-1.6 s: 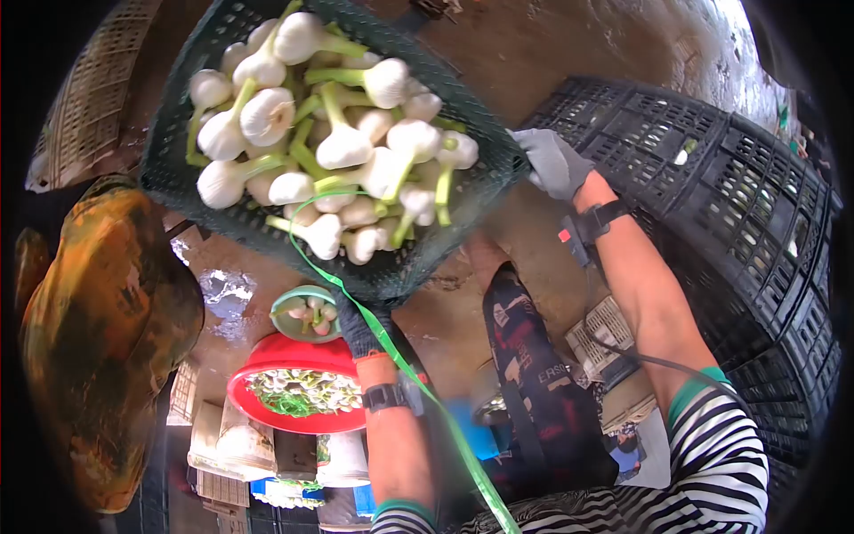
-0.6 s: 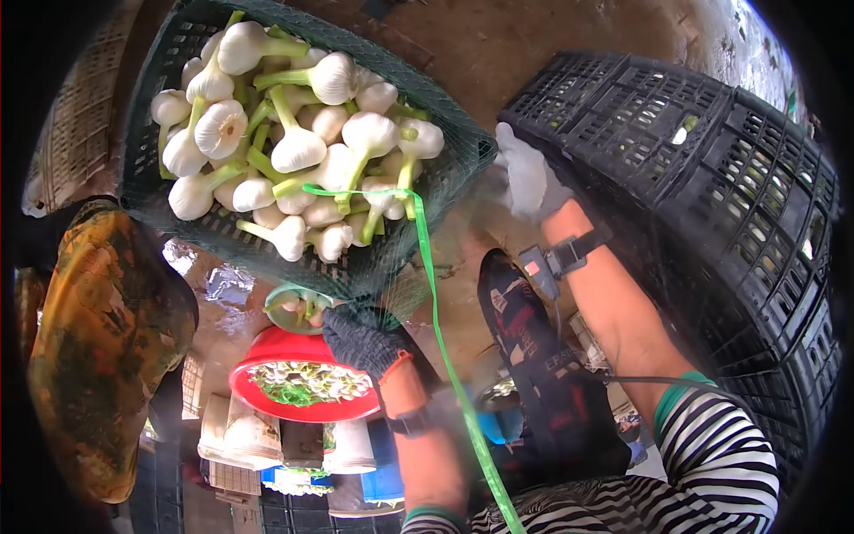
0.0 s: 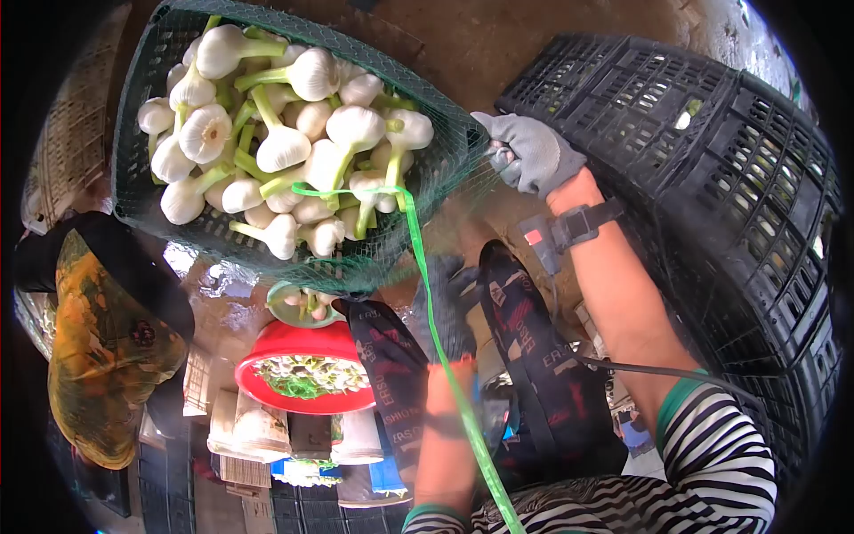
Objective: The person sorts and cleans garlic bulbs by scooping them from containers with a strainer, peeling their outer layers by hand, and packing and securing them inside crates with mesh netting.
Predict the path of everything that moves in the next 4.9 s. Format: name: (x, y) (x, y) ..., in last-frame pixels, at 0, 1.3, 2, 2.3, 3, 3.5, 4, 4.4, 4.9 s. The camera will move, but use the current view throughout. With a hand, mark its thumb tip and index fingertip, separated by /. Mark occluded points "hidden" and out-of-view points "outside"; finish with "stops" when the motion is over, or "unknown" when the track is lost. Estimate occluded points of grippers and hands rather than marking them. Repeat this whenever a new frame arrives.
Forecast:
green mesh net bag: (300, 154) (297, 128) (280, 126) (269, 126) (238, 140) (260, 160) (278, 155) (291, 132) (284, 130)
left hand: (433, 266)/(436, 256) (139, 226)/(159, 207) (122, 206)/(128, 192) (121, 212)/(126, 195) (96, 273)/(90, 264) (124, 113)/(133, 95) (185, 119)/(188, 86) (148, 103)/(158, 106) (125, 113)/(133, 104)

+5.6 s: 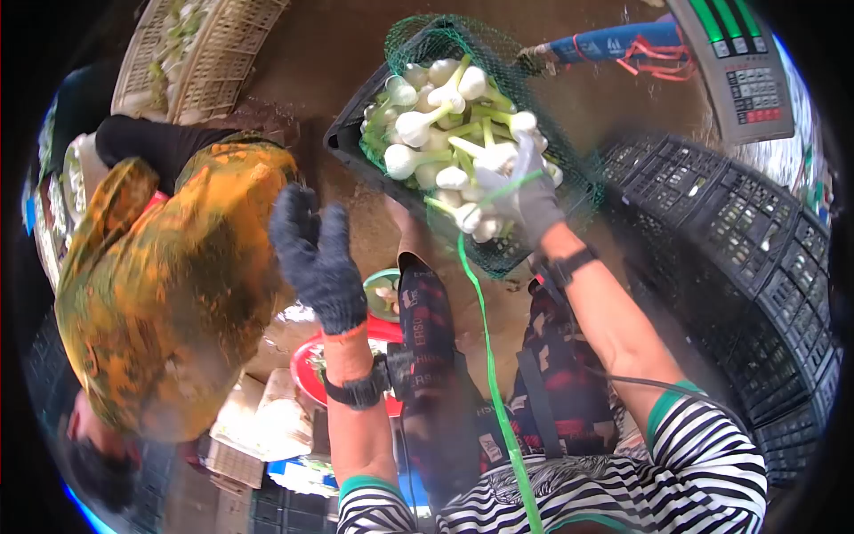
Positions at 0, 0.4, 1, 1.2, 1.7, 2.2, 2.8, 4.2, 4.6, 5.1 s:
large white garlic bulb: hidden (540, 383) (460, 496) (460, 503) (461, 520) (460, 505) (432, 511) hidden hidden (334, 491)
left hand: (345, 208)/(310, 188) (535, 369)/(511, 356) (475, 496)/(446, 495) (468, 506)/(450, 499) (464, 523)/(456, 516) (460, 509)/(458, 500) (431, 515)/(430, 507) (354, 469)/(357, 463) (350, 471)/(354, 464) (331, 494)/(335, 488)
right hand: (479, 173)/(515, 131) (560, 405)/(536, 377) (592, 382)/(583, 360) (535, 446)/(532, 427) (460, 491)/(451, 478) (436, 492)/(431, 482) (392, 505)/(390, 498) (297, 426)/(296, 424) (297, 417)/(296, 414) (291, 475)/(293, 474)

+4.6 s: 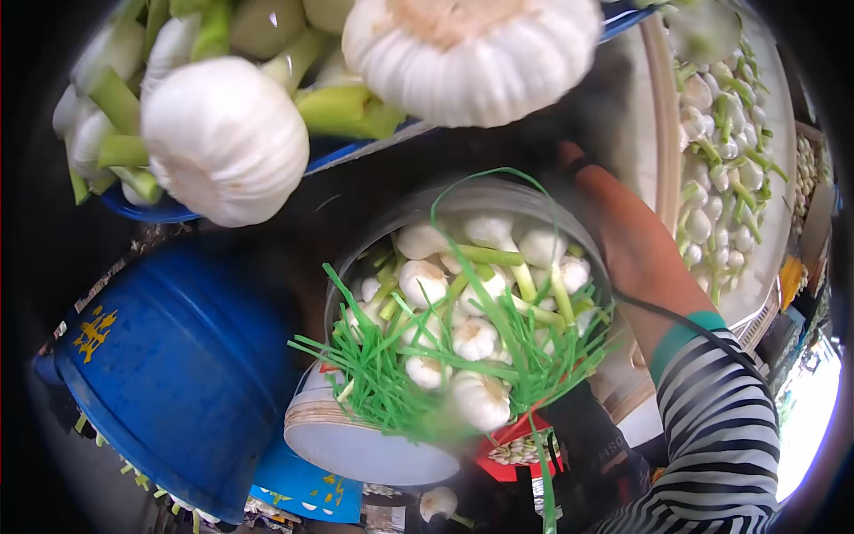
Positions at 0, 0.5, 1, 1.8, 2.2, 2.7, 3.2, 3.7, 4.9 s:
large white garlic bulb: hidden (421, 521) outside outside outside outside (433, 503) (493, 520) outside
metal knife: hidden (715, 195) outside hidden outside hidden hidden hidden hidden
left hand: (439, 468)/(434, 451) outside/(403, 512) outside outside outside outside (439, 508)/(433, 488) outside/(500, 513) outside
right hand: (525, 127)/(525, 126) (716, 211)/(700, 248) unknown

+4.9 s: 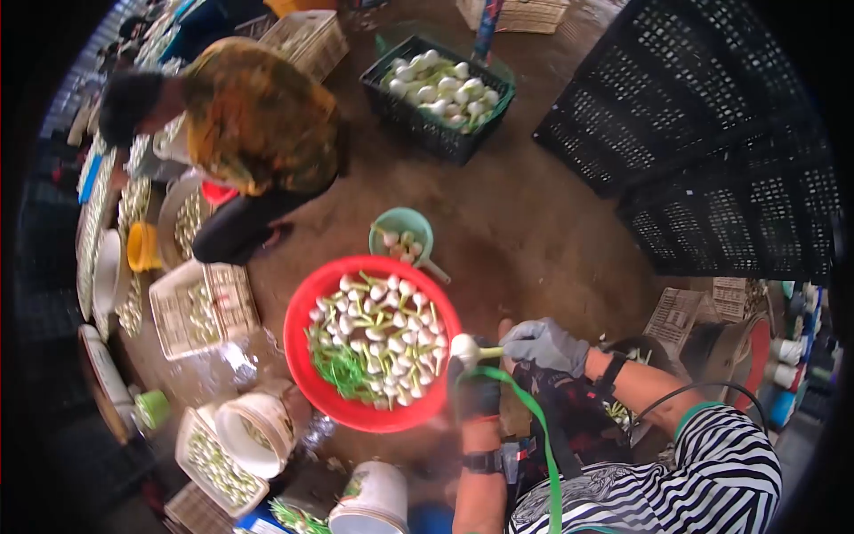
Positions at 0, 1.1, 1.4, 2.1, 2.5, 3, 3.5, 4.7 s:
black plastic crate of garlic: (438, 96) (438, 96) (438, 96) (438, 96) (438, 96) (438, 99) (459, 105) (573, 243)
green mesh net bag: (443, 88) (443, 88) (443, 88) (443, 88) (443, 88) (444, 90) (466, 95) (580, 240)
large white garlic bulb: (466, 351) (490, 101) (474, 56) (428, 68) (430, 68) (430, 74) (452, 80) (580, 227)
left hand: (448, 361)/(461, 343) (509, 100)/(477, 91) (471, 107)/(454, 106) (399, 79)/(386, 83) (384, 48)/(366, 51) (381, 59)/(376, 64) (402, 62)/(399, 62) (538, 196)/(531, 197)
right hand: (506, 351)/(503, 350) (483, 87)/(482, 94) (468, 50)/(468, 49) (425, 68)/(426, 57) (514, 92)/(531, 92) (501, 99)/(496, 105) (531, 115)/(523, 121) (625, 267)/(623, 272)

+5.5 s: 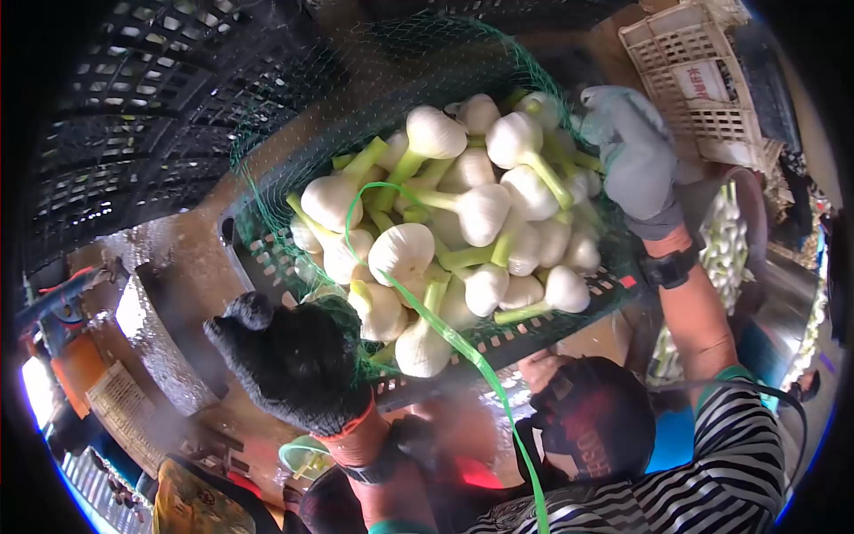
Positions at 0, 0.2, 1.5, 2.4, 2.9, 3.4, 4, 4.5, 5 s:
green mesh net bag: (427, 214) (451, 221) (508, 236) (514, 284) (528, 267) (508, 217) (497, 269) (490, 273) (480, 267)
left hand: (249, 329)/(243, 295) (239, 382)/(217, 333) (111, 265)/(84, 220) (354, 176)/(354, 159) (529, 104)/outside (483, 98)/(465, 41) (588, 197)/(580, 184) (573, 416)/(593, 330) (553, 350)/(543, 310)
right hand: (610, 121)/(593, 100) (627, 111)/(610, 96) (748, 232)/(735, 194) (709, 214)/(689, 238) (678, 210)/(691, 191) (665, 213)/(656, 180) (613, 227)/(585, 162) (616, 189)/(593, 173) (624, 180)/(598, 162)

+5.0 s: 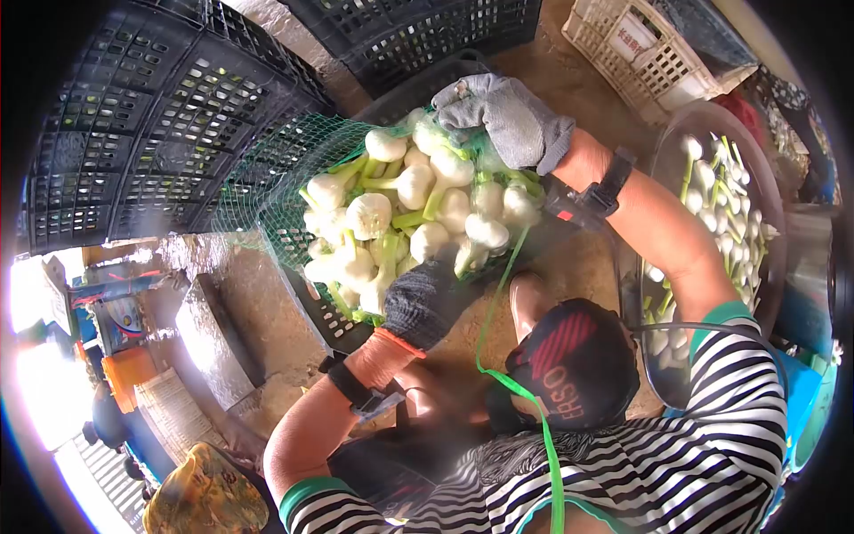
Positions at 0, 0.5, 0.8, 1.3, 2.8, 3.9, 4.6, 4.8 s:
green mesh net bag: (398, 214) (404, 199) (401, 202) (394, 203) (397, 209) (360, 234) (394, 216) (395, 212)
left hand: (480, 286)/(459, 246) (455, 156)/(446, 155) (451, 154)/(441, 153) (340, 176)/(334, 141) (385, 237)/(382, 212) (388, 196)/(365, 162) (458, 181)/(417, 132) (453, 176)/(422, 146)
right hand: (448, 114)/(440, 115) (460, 164)/(443, 154) (462, 196)/(448, 145) (453, 194)/(429, 161) (429, 178)/(422, 178) (434, 183)/(418, 173) (417, 176)/(403, 171) (411, 184)/(387, 175)

